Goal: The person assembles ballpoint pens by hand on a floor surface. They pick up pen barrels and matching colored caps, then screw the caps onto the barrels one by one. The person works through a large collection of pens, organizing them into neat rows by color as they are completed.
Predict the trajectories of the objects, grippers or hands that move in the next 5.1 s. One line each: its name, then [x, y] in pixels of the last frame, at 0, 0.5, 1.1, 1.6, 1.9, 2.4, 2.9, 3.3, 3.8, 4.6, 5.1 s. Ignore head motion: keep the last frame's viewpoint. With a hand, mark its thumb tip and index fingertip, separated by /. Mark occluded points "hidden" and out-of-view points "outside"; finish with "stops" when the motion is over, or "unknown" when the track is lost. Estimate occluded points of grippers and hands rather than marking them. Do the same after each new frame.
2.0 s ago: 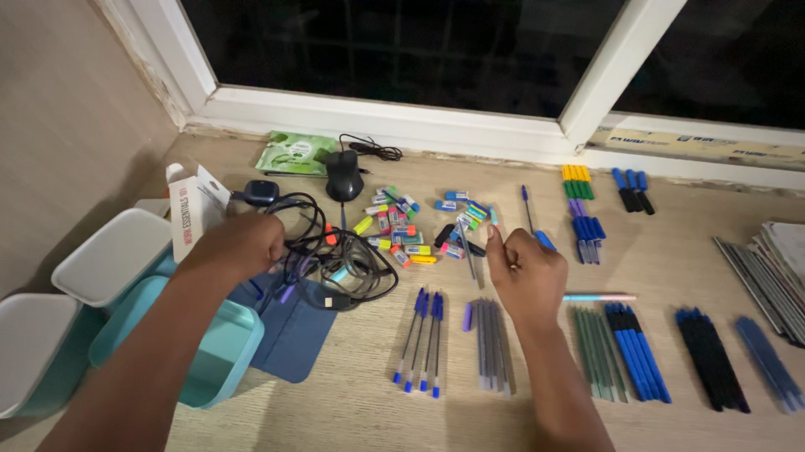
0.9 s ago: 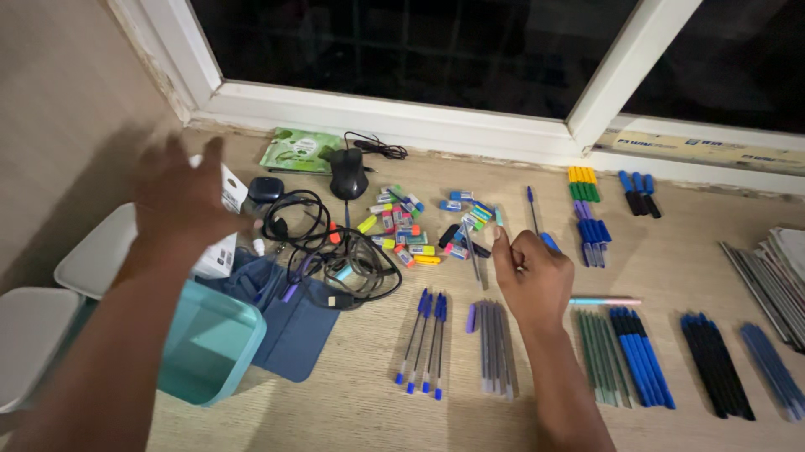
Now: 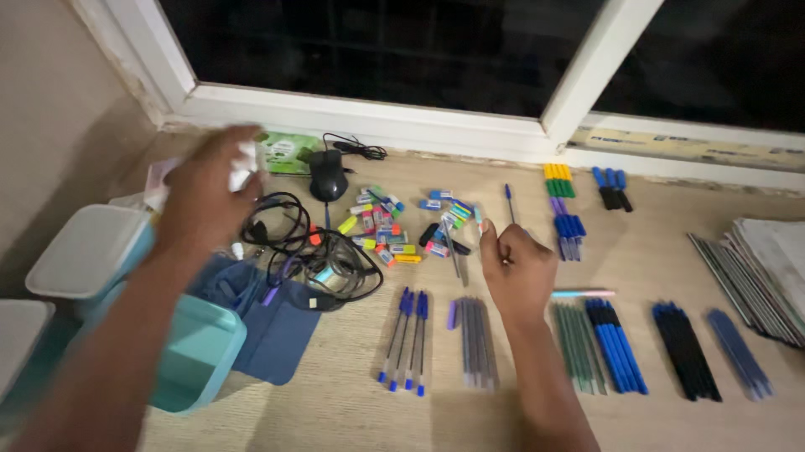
purple pen cap: [453, 314] [453, 314] [449, 317] [605, 227] [585, 210] [570, 202] stops
black pen cap: [460, 247] [460, 247] [460, 247] [460, 247] [460, 247] [460, 247] [460, 247] [466, 241] [611, 218] [634, 198] [634, 198]
left hand: [260, 182]/[255, 134] [403, 311]/[403, 294] [399, 304]/[399, 288] [394, 292]/[398, 281] [399, 285]/[397, 273] [397, 283]/[395, 271] [391, 286]/[390, 274] [396, 287]/[391, 275] [399, 285]/[396, 272] [406, 290]/[400, 277] [411, 287]/[408, 273]
right hand: [487, 225]/[506, 257] [565, 267]/[569, 296] [443, 332]/[458, 334] [609, 239]/[615, 238] [592, 217]/[597, 212] [579, 206]/[585, 212] [459, 277]/[466, 273] [466, 249]/[462, 236] [608, 234]/[615, 226] [643, 208]/[652, 208] [651, 229]/[637, 269]

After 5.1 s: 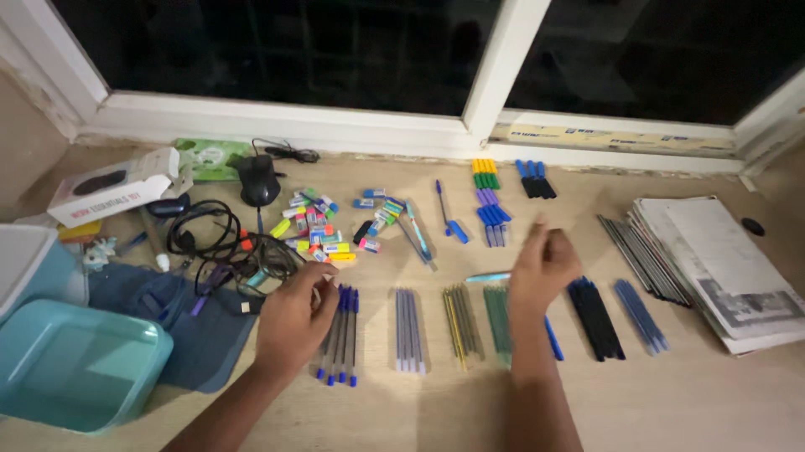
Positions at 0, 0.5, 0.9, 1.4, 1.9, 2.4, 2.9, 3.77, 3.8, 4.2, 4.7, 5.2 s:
black pen cap: [362, 232] [362, 231] [394, 223] [488, 208] [561, 174] [547, 177] [528, 180] stops
clear pen cap with blue clip: hidden hidden hidden hidden hidden hidden [307, 188] [522, 240] [522, 241] [518, 242] [501, 230] [487, 228]
left hand: [334, 287]/[329, 273] [362, 239]/[355, 214] [396, 234]/[391, 223] [369, 240]/[368, 224] [365, 225]/[362, 216] [378, 234]/[366, 236] [371, 243]/[368, 240] [372, 246]/[365, 245] stops
right hand: [544, 215]/[537, 251] [487, 225]/[494, 245] [454, 240]/[459, 235] [479, 221]/[479, 213] [563, 180]/[570, 177] [536, 157]/[538, 154] [310, 197]/[322, 193] [556, 239]/[547, 237] [558, 239]/[547, 237] [536, 242]/[544, 245] [518, 240]/[521, 233] [513, 224]/[516, 220]

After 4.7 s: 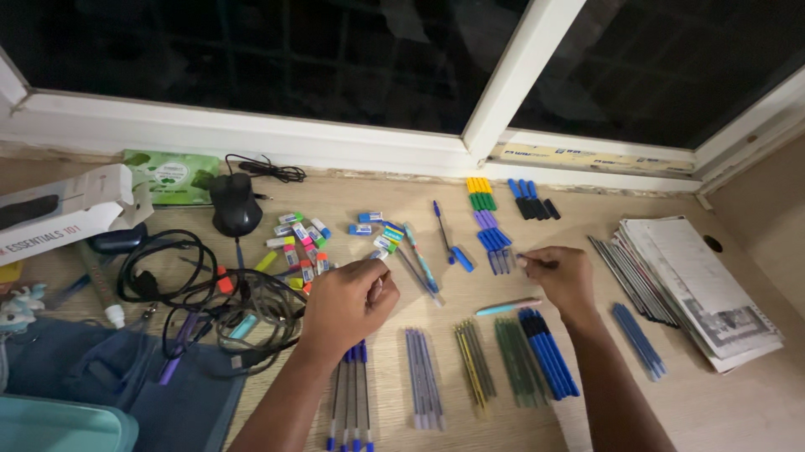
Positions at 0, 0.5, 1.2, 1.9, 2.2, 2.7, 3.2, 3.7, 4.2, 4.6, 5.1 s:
clear and blue ballpoint pen: [336, 395] [336, 395] [336, 395] [336, 395] [336, 395] [336, 395] [336, 395] [331, 394] [402, 282] [384, 249] [392, 258]
left hand: [388, 283]/[378, 286] [388, 285]/[380, 287] [389, 285]/[379, 285] [389, 283]/[378, 285] [388, 285]/[376, 284] [374, 274]/[367, 274] [329, 234]/[344, 245] [328, 232]/[342, 247] [397, 263]/[413, 277] [391, 259]/[390, 263] [397, 267]/[390, 265]
right hand: [523, 264]/[525, 256] [522, 249]/[525, 245] [416, 262]/[439, 289] [416, 263]/[438, 290] [414, 265]/[437, 291] [426, 267]/[451, 292] [353, 412]/[331, 401] [346, 430]/[336, 413] [408, 310]/[398, 295] [523, 259]/[514, 242] [531, 271]/[530, 268]

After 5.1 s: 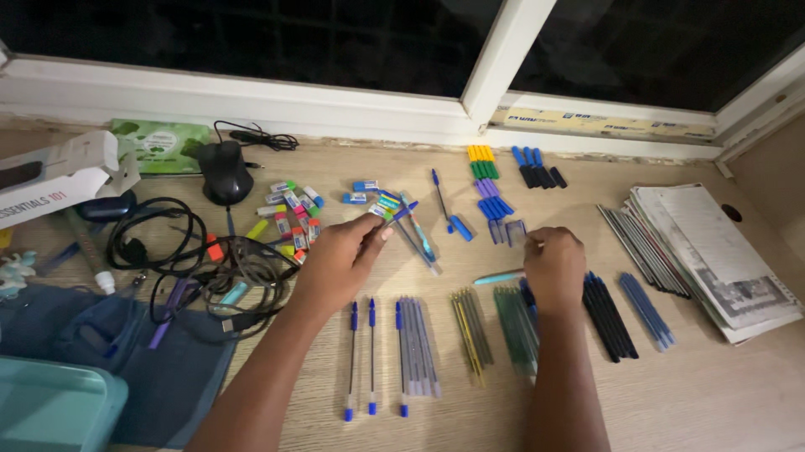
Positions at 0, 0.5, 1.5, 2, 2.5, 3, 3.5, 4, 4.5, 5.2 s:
clear pen cap with blue clip: [523, 231] [530, 229] [425, 237] [345, 306] [323, 332] stops
clear pen cap with blue clip: [509, 234] [509, 234] [509, 234] [509, 234] [509, 234] [509, 234] [509, 234] [498, 248] [484, 242] [461, 225]
clear and blue ballpoint pen: [384, 223] [385, 242] [388, 248] [338, 364] [306, 390] stops
clear and blue ballpoint pen: [352, 360] [352, 360] [352, 360] [352, 360] [345, 368] [354, 327] [415, 245] [425, 262] [410, 251] [404, 247]
left hand: [388, 232]/[381, 231] [397, 247]/[391, 236] [400, 254]/[394, 246] [279, 186]/[347, 185] [362, 222]/[373, 219] [378, 227]/[391, 211] [411, 258]/[416, 240] [415, 273]/[423, 254] [406, 260]/[412, 242] [388, 259]/[408, 237]
right hand: [531, 238]/[530, 236] [523, 231]/[538, 211] [427, 240]/[426, 228] [346, 308]/[341, 293] [363, 332]/[350, 333] [387, 305]/[365, 304] [527, 230]/[526, 220] [487, 248]/[487, 241] [488, 247]/[491, 236] [459, 232]/[459, 216]

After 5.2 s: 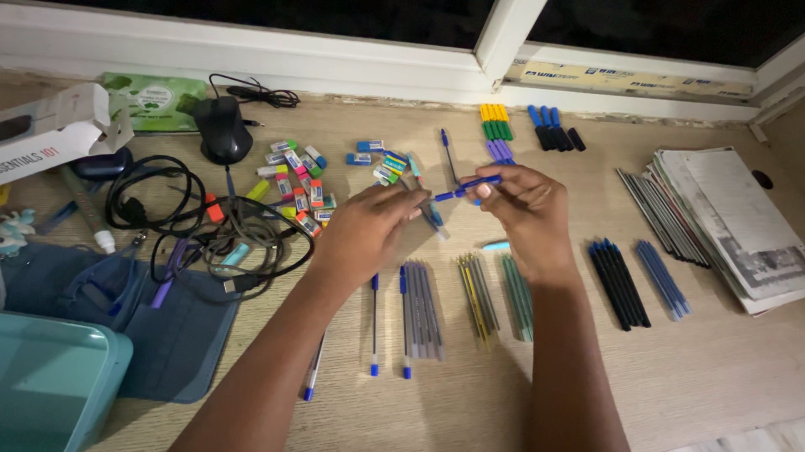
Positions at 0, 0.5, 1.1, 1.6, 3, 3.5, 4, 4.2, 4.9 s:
clear pen cap with blue clip: [479, 183] [466, 188] [445, 187] [358, 278] stops
clear pen cap with blue clip: [502, 197] [502, 197] [502, 197] [502, 197] [518, 197] [494, 179] [464, 189] [450, 197] [404, 244]
clear and blue ballpoint pen: [420, 203] [424, 202] [404, 223] [334, 319] stops
clear and blue ballpoint pen: [375, 320] [375, 320] [375, 320] [375, 320] [436, 218] [418, 207] [410, 198] [414, 203] [385, 288]
left hand: [400, 218]/[422, 195] [402, 219]/[426, 193] [396, 190]/[411, 202] [378, 182]/[391, 198] [431, 227]/[423, 220] [417, 219]/[413, 205] [410, 209]/[401, 201] [407, 211]/[395, 213] [369, 173]/[390, 195]
right hand: [477, 191]/[477, 173] [465, 197]/[462, 181] [440, 197]/[444, 175] [373, 267]/[373, 253] [512, 201]/[522, 194] [504, 178]/[509, 157] [482, 189]/[478, 176] [470, 193]/[465, 184] [411, 227]/[407, 221]

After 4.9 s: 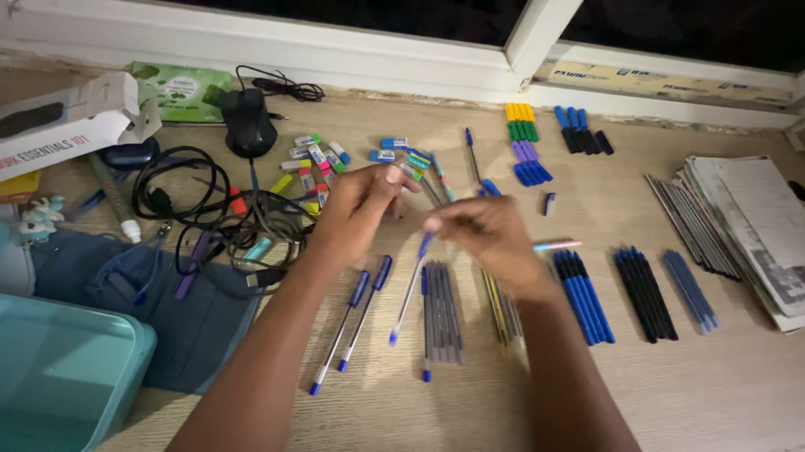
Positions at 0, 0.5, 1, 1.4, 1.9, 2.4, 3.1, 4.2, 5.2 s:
clear pen cap with blue clip: [426, 244] [393, 273] stops
clear pen cap with blue clip: [550, 203] [550, 203] [550, 203] [550, 203] [549, 204] [548, 204] [492, 192] [411, 271] [411, 271]
clear and blue ballpoint pen: [411, 289] [380, 315] stops
clear and blue ballpoint pen: [425, 324] [425, 324] [418, 323] [408, 323] [455, 210] [447, 212] [445, 202] [415, 317] [415, 317]
left hand: [396, 171]/[414, 194] [405, 178]/[415, 199] [408, 178]/[416, 201] [408, 181]/[418, 203] [441, 224]/[450, 210] [443, 220]/[439, 209] [436, 213]/[435, 204] [428, 195]/[414, 222] [439, 209]/[402, 231]
right hand: [434, 227]/[430, 220] [426, 277]/[425, 271] [421, 301]/[413, 294] [422, 302]/[416, 295] [477, 213]/[472, 203] [545, 204]/[544, 190] [502, 200]/[500, 184] [420, 250]/[418, 245] [436, 296]/[456, 302]

